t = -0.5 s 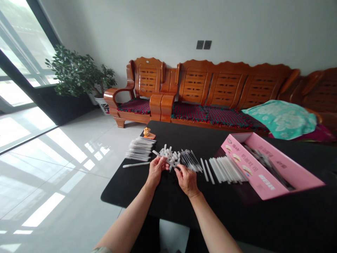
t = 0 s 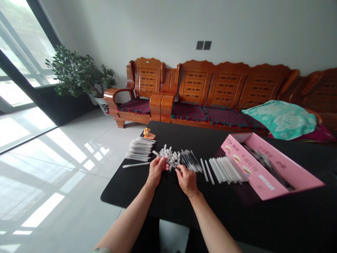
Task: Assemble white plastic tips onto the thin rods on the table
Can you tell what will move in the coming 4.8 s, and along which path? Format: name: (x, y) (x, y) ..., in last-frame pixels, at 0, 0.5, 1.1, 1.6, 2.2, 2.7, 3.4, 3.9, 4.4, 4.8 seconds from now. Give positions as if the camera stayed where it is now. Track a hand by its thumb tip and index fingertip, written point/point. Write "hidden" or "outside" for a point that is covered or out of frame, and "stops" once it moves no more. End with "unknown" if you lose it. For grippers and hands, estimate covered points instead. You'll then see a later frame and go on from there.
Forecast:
translucent white pen barrel: (161, 157) (161, 157) (158, 156) (151, 156) (153, 156) (155, 156) (166, 161) (169, 168) (167, 165) (168, 169)
left hand: (165, 157)/(167, 160) (165, 157)/(167, 160) (162, 156)/(164, 158) (150, 154)/(152, 155) (156, 155)/(158, 157) (158, 156)/(160, 157) (167, 160)/(169, 159) (160, 155)/(162, 157) (162, 157)/(165, 156) (165, 159)/(168, 161)
right hand: (178, 168)/(176, 168) (177, 169)/(176, 167) (176, 169)/(176, 169) (183, 168)/(181, 169) (187, 171)/(186, 174) (182, 187)/(182, 189) (175, 172)/(173, 172) (174, 174)/(173, 176) (173, 171)/(171, 170) (171, 169)/(165, 175)

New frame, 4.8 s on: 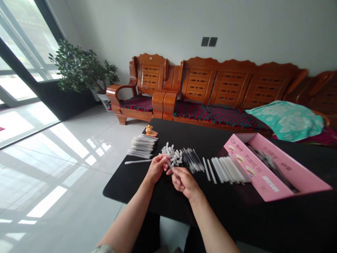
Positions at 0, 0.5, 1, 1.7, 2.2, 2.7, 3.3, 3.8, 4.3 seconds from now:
translucent white pen barrel: (171, 167) (171, 169) (172, 169) (171, 169) (189, 166) (213, 167) hidden hidden hidden
translucent white pen barrel: (138, 162) (138, 162) (138, 162) (138, 162) (138, 162) (138, 162) (138, 162) (138, 163) (161, 155)
left hand: (167, 157)/(170, 158) (165, 157)/(168, 158) (165, 156)/(167, 158) (168, 158)/(170, 160) (169, 158)/(168, 156) (170, 160)/(169, 155) (167, 161)/(168, 156) (145, 162)/(146, 161) (170, 160)/(173, 159)
right hand: (173, 167)/(167, 173) (171, 166)/(165, 173) (172, 166)/(165, 172) (173, 168)/(167, 174) (191, 169)/(189, 170) (212, 167)/(214, 167) (211, 169)/(212, 168) (213, 168)/(212, 169) (187, 165)/(185, 161)

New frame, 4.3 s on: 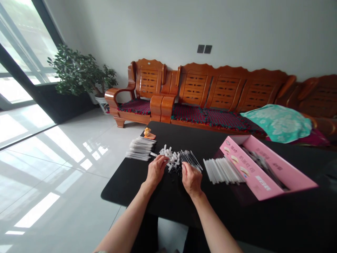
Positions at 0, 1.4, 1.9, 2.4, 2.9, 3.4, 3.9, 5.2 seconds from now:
left hand: (167, 162)/(171, 160) (165, 156)/(166, 160) (164, 157)/(165, 161) (165, 157)/(165, 161) (165, 156)/(165, 161) (164, 157)/(165, 160) (164, 157)/(165, 160) (162, 156)/(163, 159)
right hand: (184, 166)/(182, 163) (177, 170)/(175, 171) (176, 170)/(174, 171) (176, 170)/(174, 171) (176, 170)/(175, 171) (174, 170)/(175, 168) (175, 170)/(175, 171) (175, 170)/(175, 168)

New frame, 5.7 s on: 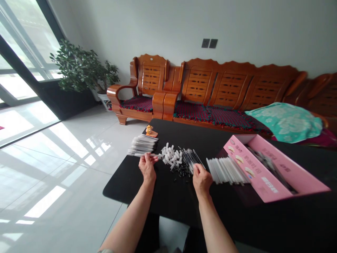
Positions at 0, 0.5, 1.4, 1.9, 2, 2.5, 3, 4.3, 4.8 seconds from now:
translucent white pen barrel: (147, 156) (167, 159) (171, 169) (187, 169) (198, 167) (208, 164) hidden hidden hidden
translucent white pen barrel: hidden hidden hidden hidden hidden hidden hidden (158, 162) (165, 161)
left hand: (147, 152)/(150, 154) (174, 162)/(176, 161) (168, 160)/(169, 162) (170, 158)/(170, 158) (170, 159)/(168, 157) (170, 160)/(168, 157) (156, 157)/(157, 153) (170, 165)/(173, 165) (172, 162)/(172, 162)
right hand: (196, 165)/(193, 166) (180, 170)/(178, 168) (172, 169)/(169, 178) (188, 171)/(186, 171) (200, 169)/(199, 168) (208, 162)/(207, 161) (197, 165)/(195, 165) (184, 169)/(182, 164) (185, 169)/(182, 167)

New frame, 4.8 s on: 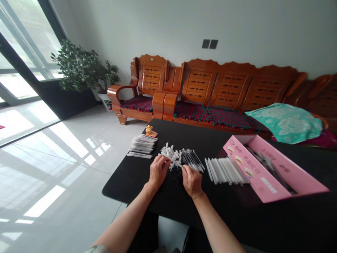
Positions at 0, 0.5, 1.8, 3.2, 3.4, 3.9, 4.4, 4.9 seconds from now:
translucent white pen barrel: (164, 161) (165, 156) (165, 157) (165, 157) (165, 157) (161, 155) (161, 155) (155, 156)
left hand: (171, 161)/(172, 162) (169, 156)/(171, 158) (170, 156)/(171, 159) (169, 156)/(171, 159) (170, 156)/(171, 159) (165, 154)/(167, 157) (166, 155)/(168, 157) (159, 152)/(161, 154)

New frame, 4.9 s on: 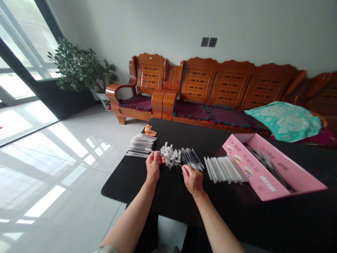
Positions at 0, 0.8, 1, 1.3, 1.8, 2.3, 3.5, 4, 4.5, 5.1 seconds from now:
translucent white pen barrel: (154, 155) (167, 159) (173, 161) (170, 162) (170, 164) (174, 169) (218, 166) hidden hidden hidden
left hand: (158, 152)/(160, 153) (175, 161)/(177, 161) (169, 157)/(172, 154) (168, 156)/(172, 155) (168, 156)/(170, 157) (161, 152)/(163, 153) (169, 158)/(168, 156) (168, 158)/(168, 155) (153, 157)/(156, 154) (154, 160)/(155, 160)
right hand: (185, 168)/(182, 169) (182, 168)/(181, 166) (181, 169)/(180, 171) (177, 167)/(174, 171) (173, 167)/(171, 172) (176, 171)/(174, 175) (218, 163)/(218, 165) (202, 161)/(201, 160) (198, 164)/(197, 163) (196, 164)/(195, 163)

